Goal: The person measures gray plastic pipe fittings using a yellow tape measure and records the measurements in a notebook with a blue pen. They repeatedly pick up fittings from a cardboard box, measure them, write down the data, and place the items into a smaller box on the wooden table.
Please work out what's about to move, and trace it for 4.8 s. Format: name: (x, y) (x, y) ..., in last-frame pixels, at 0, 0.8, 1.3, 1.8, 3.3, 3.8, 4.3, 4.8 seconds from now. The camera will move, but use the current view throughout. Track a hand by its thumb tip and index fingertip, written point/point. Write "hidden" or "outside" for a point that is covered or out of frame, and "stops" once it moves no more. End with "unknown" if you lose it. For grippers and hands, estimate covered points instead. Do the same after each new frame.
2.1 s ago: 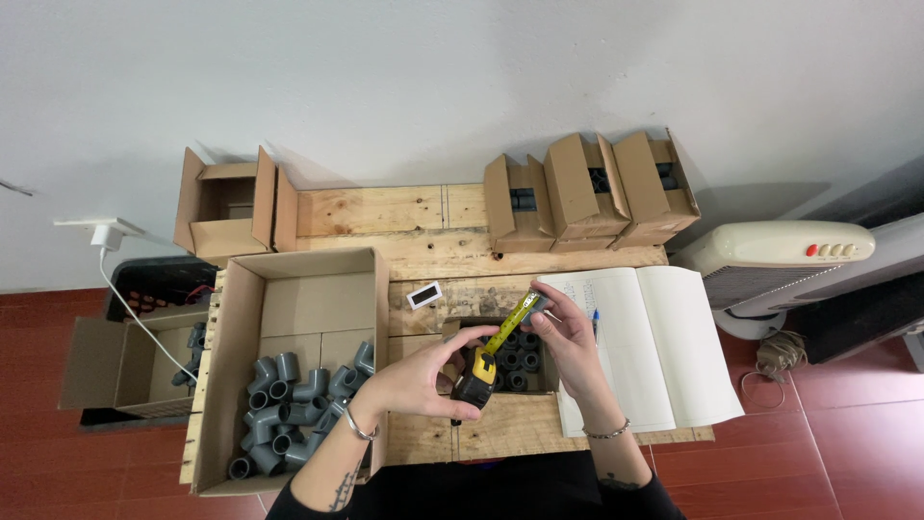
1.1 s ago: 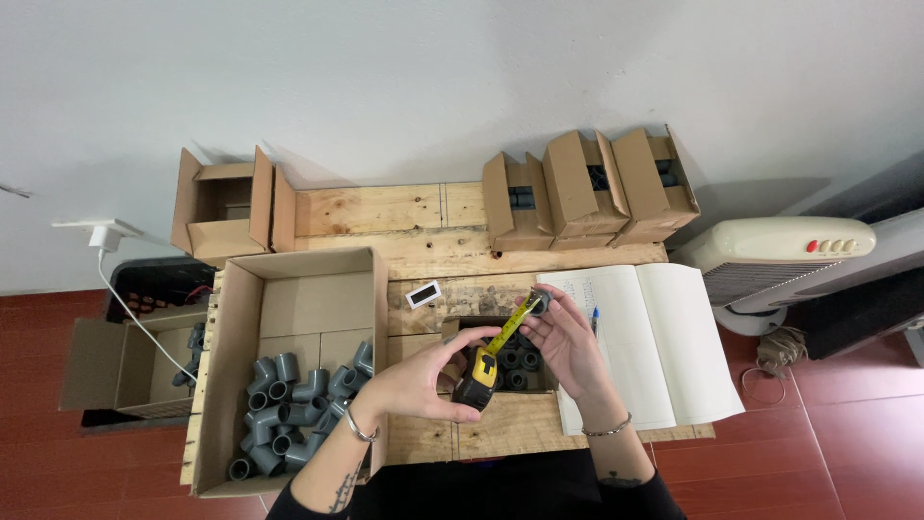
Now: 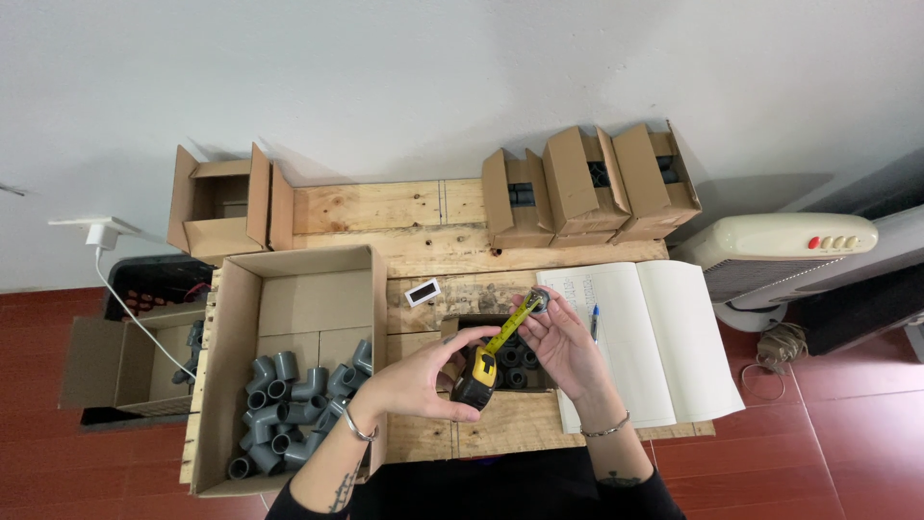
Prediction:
right hand: (553, 303)/(535, 286) (551, 305)/(540, 290) (529, 313)/(548, 287) (522, 317)/(544, 291) (535, 311)/(546, 287) (529, 318)/(542, 285) stops

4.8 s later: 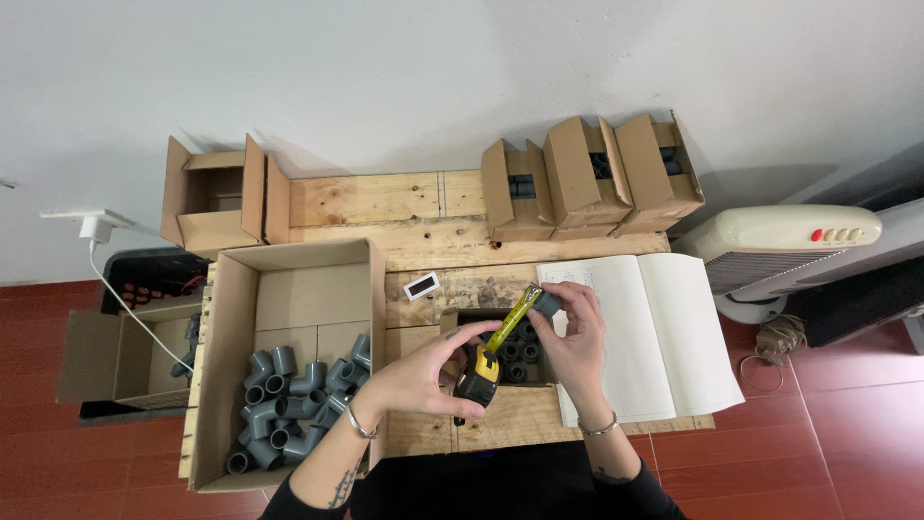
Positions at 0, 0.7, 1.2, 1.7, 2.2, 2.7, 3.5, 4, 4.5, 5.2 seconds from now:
yellow and black tape measure: (479, 377) (479, 377) (467, 368) (433, 350) (431, 354) (417, 365) stops
gray plastic elbow fitting: (547, 305) (547, 305) (533, 302) (527, 324) (539, 349) (541, 359) (534, 367) stops
blue pen: (596, 311) (596, 311) (596, 311) (596, 311) (596, 311) (596, 311) (596, 311) (596, 311) (592, 335) (622, 318)
left hand: (485, 419)/(497, 326) (485, 420)/(496, 326) (477, 409)/(488, 311) (443, 377)/(430, 333) (435, 393)/(428, 347) (497, 363)/(493, 370) (511, 377)/(503, 375) (507, 371)/(494, 377) (497, 352)/(490, 351) (491, 345)/(488, 343)
right hand: (528, 311)/(546, 285) (529, 311)/(547, 285) (519, 314)/(537, 288) (520, 338)/(524, 312) (527, 355)/(532, 344) (546, 370)/(538, 356) (534, 381)/(544, 372) (565, 331)/(562, 326) (598, 320)/(582, 307) (588, 318)/(587, 318)

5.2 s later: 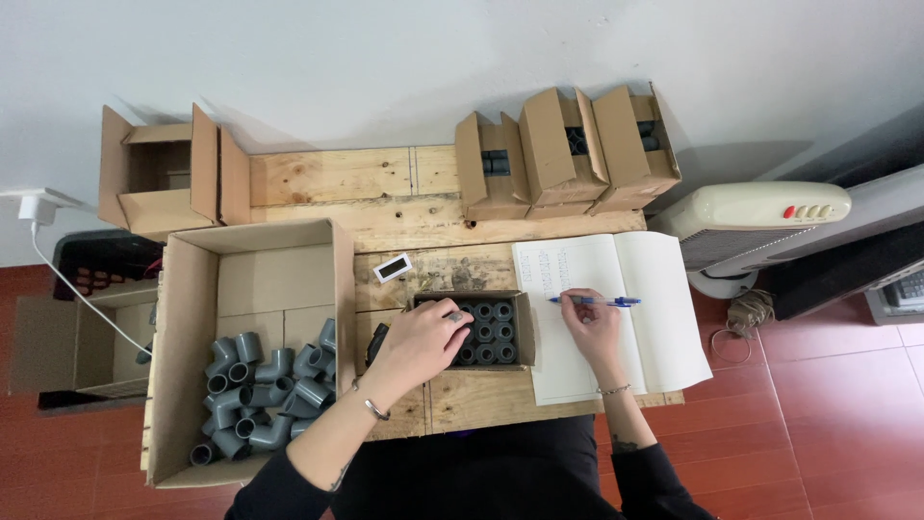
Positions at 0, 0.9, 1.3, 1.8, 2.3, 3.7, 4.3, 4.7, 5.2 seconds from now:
blue pen: (596, 300) (562, 323) (573, 310) stops
small cardboard box full of fittings: (476, 329) (476, 329) (476, 329) (469, 334) (469, 333) (463, 223) (495, 144) (503, 142) (501, 151)
left hand: (464, 330)/(461, 328) (468, 324)/(476, 318) (438, 308)/(449, 285) (456, 386)/(447, 355) (441, 351)/(450, 313) (490, 275)/(457, 207) (541, 167)/(496, 129) (538, 151)/(496, 117) (328, 145)/(262, 95)
right hand: (564, 300)/(562, 299) (580, 309)/(561, 298) (579, 311)/(558, 301) (523, 333)/(509, 324) (508, 330)/(506, 326) (537, 332)/(536, 307) stops

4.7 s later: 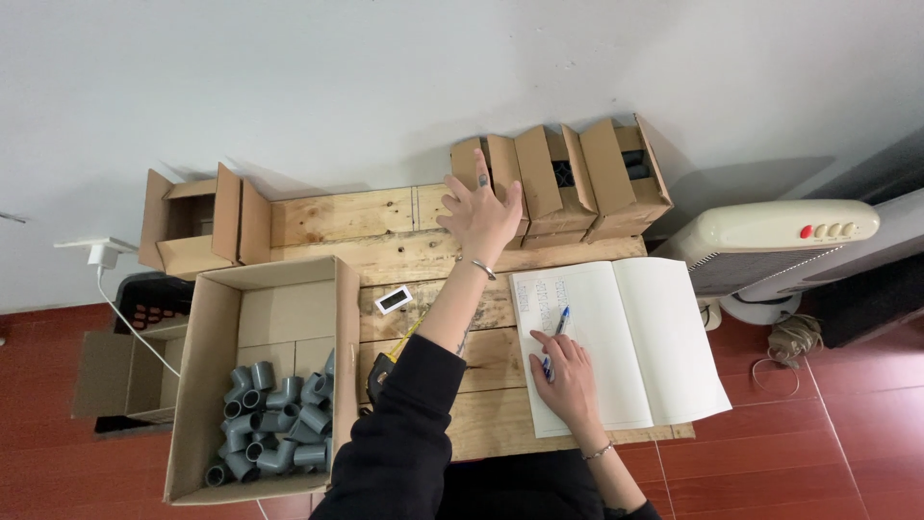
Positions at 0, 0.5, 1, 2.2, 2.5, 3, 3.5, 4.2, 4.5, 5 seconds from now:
small empty cardboard box: (192, 220) (192, 220) (190, 212) (464, 365) (462, 364) (468, 375) (467, 371) (454, 364) stops
left hand: (514, 183)/(475, 154) (321, 188)/(262, 150) (214, 240)/(212, 250) (445, 424)/(449, 393) (461, 381)/(465, 375) (437, 416)/(437, 351) (437, 430)/(433, 343) (307, 386)/(311, 370) (306, 389)/(311, 379) (395, 386)/(398, 389)
right hand: (534, 357)/(530, 334) (534, 355)/(531, 334) (535, 356)/(533, 335) (541, 354)/(534, 335) (503, 353)/(493, 350) (496, 370)/(495, 342) (505, 381)/(500, 324) (509, 358)/(492, 352) (497, 366)/(481, 360) (417, 388)/(405, 352)

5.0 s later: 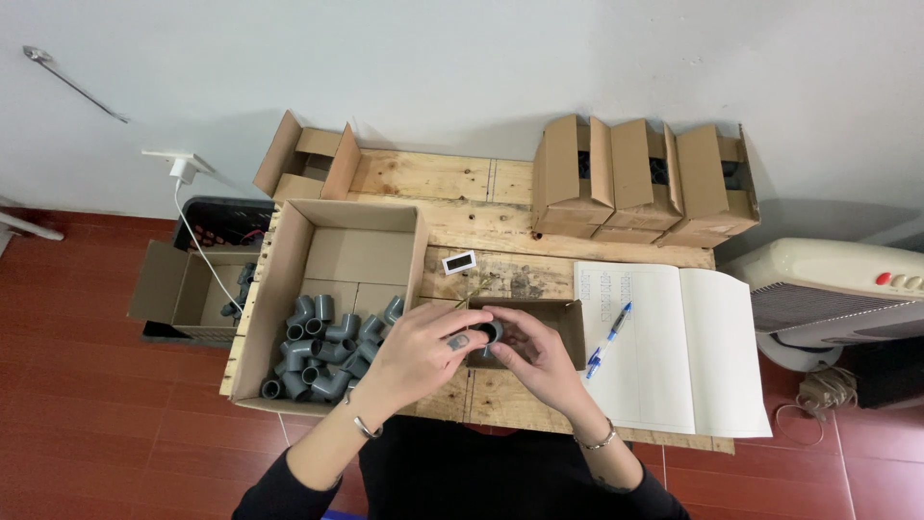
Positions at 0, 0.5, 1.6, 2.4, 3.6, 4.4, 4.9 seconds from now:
yellow and black tape measure: (443, 331) (443, 326) (495, 345) stops
gray plastic elbow fitting: (488, 334) (538, 317) (569, 287) (565, 283) (570, 279) stops
left hand: (482, 337)/(482, 341) (454, 369)/(455, 320) (495, 373)/(516, 321) (496, 367)/(514, 314) stops
right hand: (493, 346)/(487, 310) (530, 330)/(532, 298) (559, 298)/(567, 272) (554, 292)/(563, 268) (558, 289)/(563, 267) stops

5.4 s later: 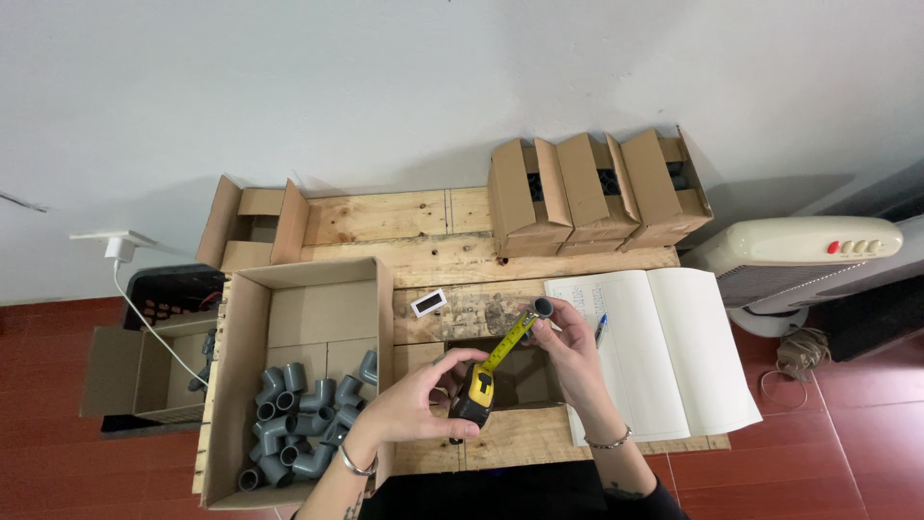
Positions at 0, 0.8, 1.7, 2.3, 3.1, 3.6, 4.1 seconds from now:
gray plastic elbow fitting: (541, 309) (545, 307) (545, 307) (549, 307) (518, 319) stops

